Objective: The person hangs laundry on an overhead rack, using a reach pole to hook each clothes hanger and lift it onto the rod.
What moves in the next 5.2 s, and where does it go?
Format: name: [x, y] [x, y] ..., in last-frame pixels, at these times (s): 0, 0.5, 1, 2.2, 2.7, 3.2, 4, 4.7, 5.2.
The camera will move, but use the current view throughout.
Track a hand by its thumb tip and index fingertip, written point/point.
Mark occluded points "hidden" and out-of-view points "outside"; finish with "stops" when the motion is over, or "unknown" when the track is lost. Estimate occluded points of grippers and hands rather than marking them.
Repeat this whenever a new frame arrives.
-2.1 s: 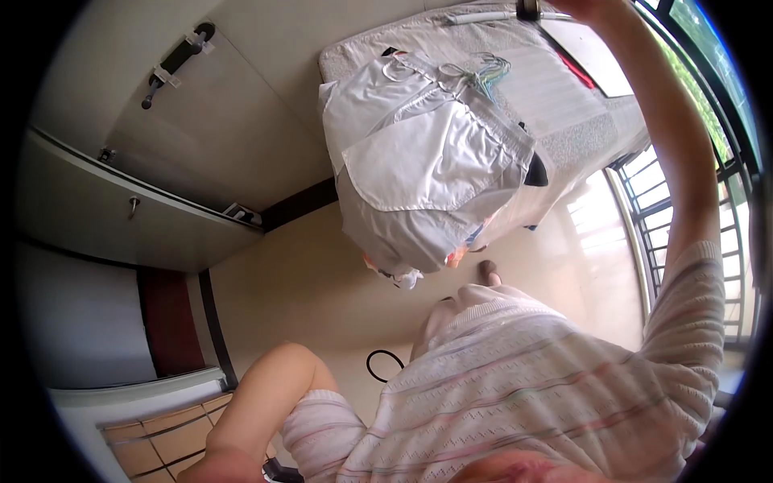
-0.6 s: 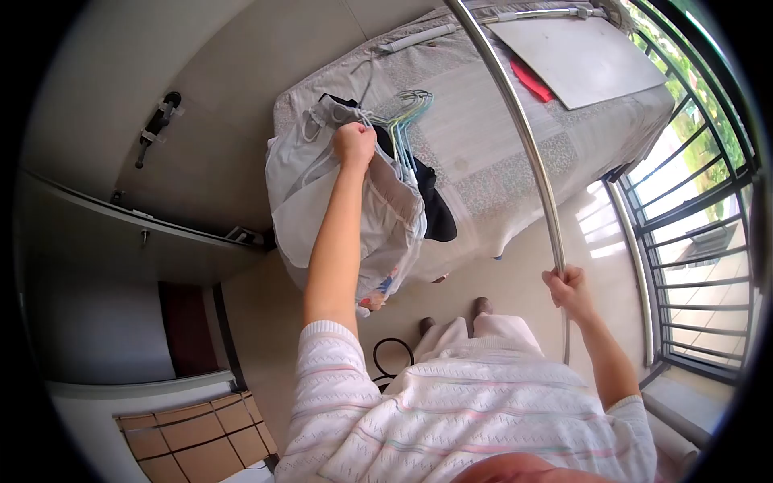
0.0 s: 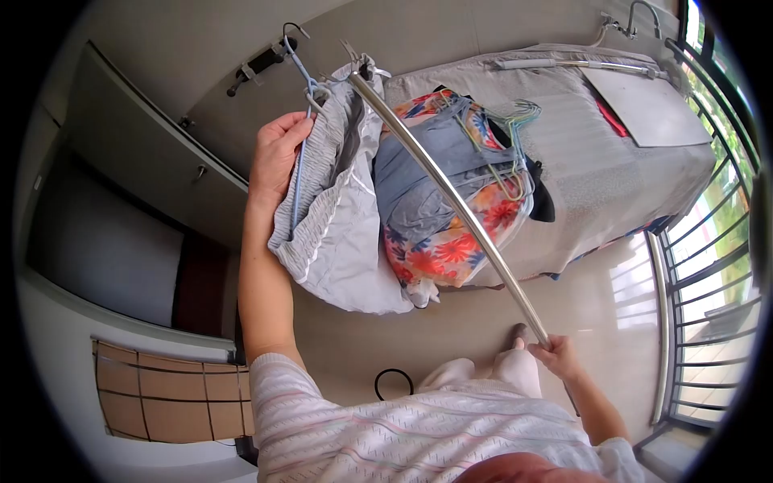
metal clothes reach pole: [465, 211] [440, 228] [448, 219] hidden hidden hidden hidden hidden hidden
light gray shorts on blue hanger: [338, 205] [291, 254] [281, 279] hidden hidden hidden hidden hidden hidden
left hand: [309, 120]/[321, 119] [231, 169]/[247, 162] [118, 132]/[157, 106] [546, 427]/[557, 400] [564, 360]/[552, 349] [449, 301]/[465, 266] [401, 258]/[408, 246] [416, 260]/[423, 251] [414, 252]/[421, 243]
right hand: [531, 348]/[537, 355] [532, 372]/[548, 384] [519, 404]/[532, 413] [607, 447]/[608, 425] [503, 379]/[507, 341] unknown

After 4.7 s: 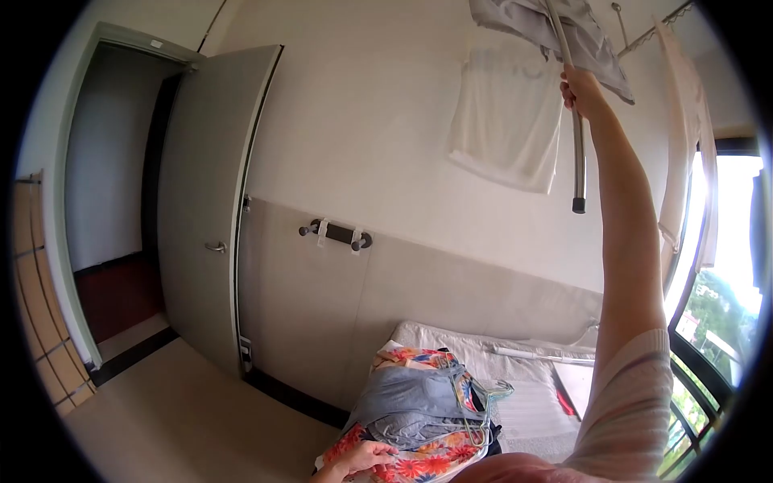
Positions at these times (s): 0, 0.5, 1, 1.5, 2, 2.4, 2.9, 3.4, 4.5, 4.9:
metal clothes reach pole: [568, 66] [582, 165] [600, 402] [546, 464] [509, 468] outside outside [467, 461] [433, 428] [430, 411]
gray tank top on green hanger: [408, 394] [408, 394] [408, 394] [410, 398] [401, 390] [403, 388] [407, 395] [420, 393] [395, 369] [394, 354]
left hand: [393, 459]/[398, 455] [394, 453]/[399, 450] [434, 443]/[437, 445] [487, 406]/[480, 408] [469, 396]/[464, 398] [464, 396]/[460, 398] [485, 407]/[480, 410] [465, 358]/[465, 365] [423, 317]/[426, 323] [422, 293]/[426, 299]
right hand: [563, 67]/[565, 78] [580, 144]/[570, 149] [580, 428]/[578, 434] outside outside outside outside outside outside outside

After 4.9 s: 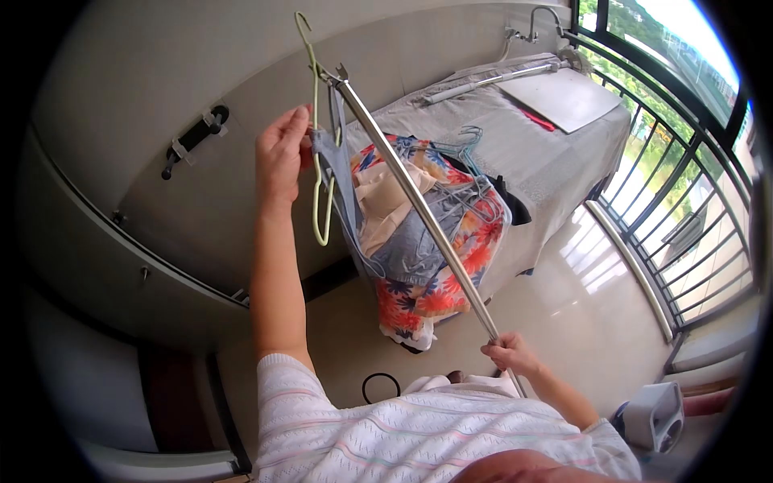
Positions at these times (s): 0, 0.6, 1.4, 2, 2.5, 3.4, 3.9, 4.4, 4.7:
metal clothes reach pole: [428, 217] [482, 173] hidden hidden hidden hidden hidden hidden hidden
gray tank top on green hanger: [341, 193] [363, 176] [713, 271] hidden hidden hidden hidden hidden hidden
left hand: [303, 110]/[315, 112] [537, 331]/[527, 298] unknown
right hand: [484, 349]/[496, 357] [510, 382]/[524, 391] outside outside unknown

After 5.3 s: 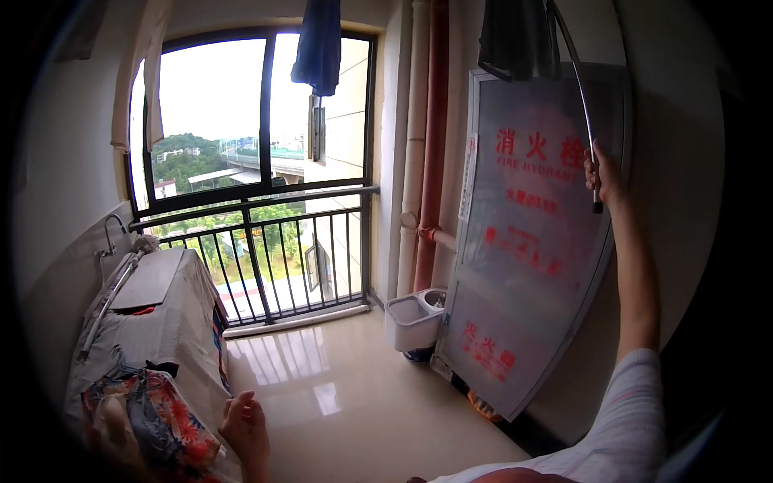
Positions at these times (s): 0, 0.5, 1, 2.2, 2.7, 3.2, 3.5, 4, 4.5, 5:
metal clothes reach pole: [583, 97] [608, 128] [533, 325] [227, 346] [179, 398] [159, 444] [150, 433] [181, 408] [256, 301] [372, 201]
beige bra on gray hanger: [117, 429] [117, 429] [117, 429] [116, 433] [111, 416] [89, 433] hidden [121, 412] [218, 289] [335, 180]
left hand: [254, 404]/[250, 397] [252, 437]/[250, 432] [232, 454]/[229, 448] [128, 371]/[127, 376] [79, 366]/[80, 364] unknown
right hand: [596, 140]/[588, 153] [608, 177]/[602, 192] [554, 271]/[553, 282] [312, 378]/[323, 376] [272, 417]/[284, 414] [286, 480]/[300, 474] outside/[308, 479] [346, 465]/[359, 461] [386, 414]/[401, 419] [432, 366]/[432, 367]

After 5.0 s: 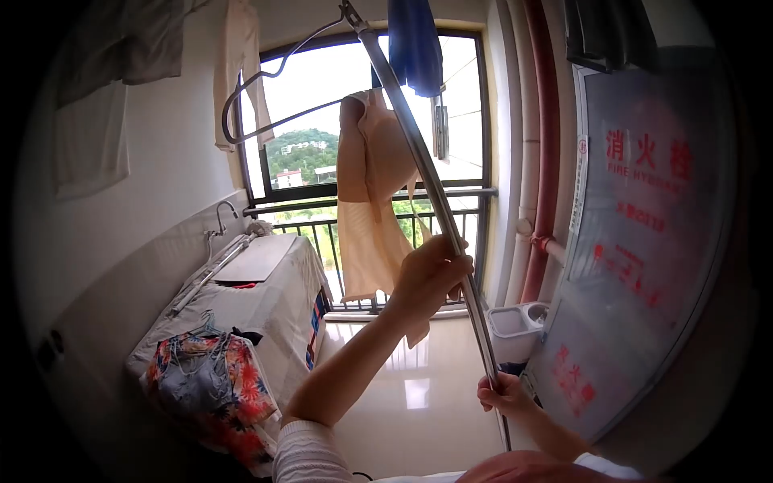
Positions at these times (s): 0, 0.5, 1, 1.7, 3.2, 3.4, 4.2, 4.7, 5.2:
metal clothes reach pole: [442, 211] [499, 172] [588, 115] outside outside [539, 91] [579, 359] [520, 363] [499, 361]
beige bra on gray hanger: [377, 193] [431, 133] [449, 13] outside hidden hidden hidden hidden hidden
gray strappy bra on gray hanger: [196, 380] [196, 380] [196, 380] [196, 380] [196, 380] [196, 380] [186, 388] [183, 384] [164, 345]
left hand: [467, 261]/[467, 250] [520, 199]/[516, 204] [543, 271]/[545, 223] [379, 365]/[387, 351] [312, 388]/[320, 381] [287, 385]/[293, 379] [216, 330]/[217, 330] [213, 325]/[212, 324] [191, 313]/[191, 308]
right hand: [479, 392]/[481, 393] [494, 432]/[499, 439] [575, 338]/[570, 353] [609, 50]/[615, 92] [513, 80]/[526, 124] [546, 179]/[551, 203] [541, 418]/[539, 437] [493, 431]/[493, 447] [468, 425]/[473, 439]

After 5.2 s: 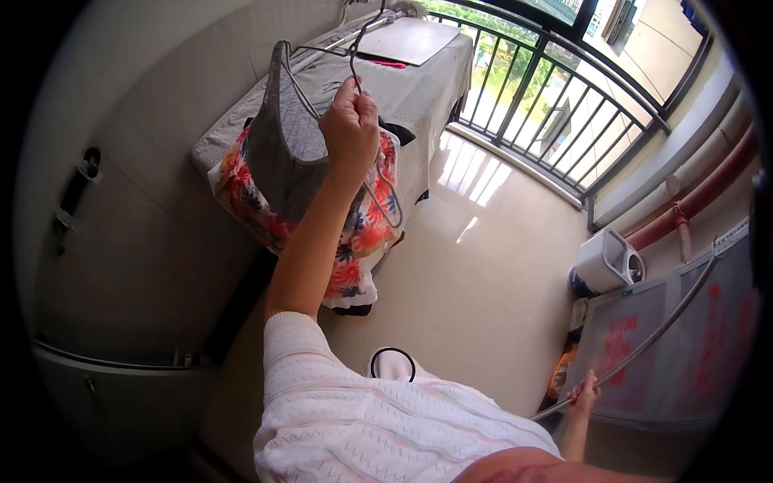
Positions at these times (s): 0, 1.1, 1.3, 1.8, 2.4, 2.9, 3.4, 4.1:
metal clothes reach pole: [652, 338] [669, 350] [666, 343] [668, 337] [681, 364] hidden hidden hidden
gray strappy bra on gray hanger: [290, 151] [646, 465] [652, 442] [647, 429] [650, 432] [614, 438] [601, 414] [608, 409]
left hand: [365, 94]/[364, 84] [602, 433]/[612, 421] [595, 433]/[610, 425] [600, 402]/[609, 390] [599, 392]/[609, 386] [594, 374]/[599, 369] [580, 357]/[585, 354] [581, 340]/[586, 336]
right hand: [593, 370]/[586, 386] [655, 361]/[656, 359] [652, 353]/[653, 351] [649, 350]/[649, 349] [624, 411]/[619, 418] [667, 441]/[661, 443] unknown

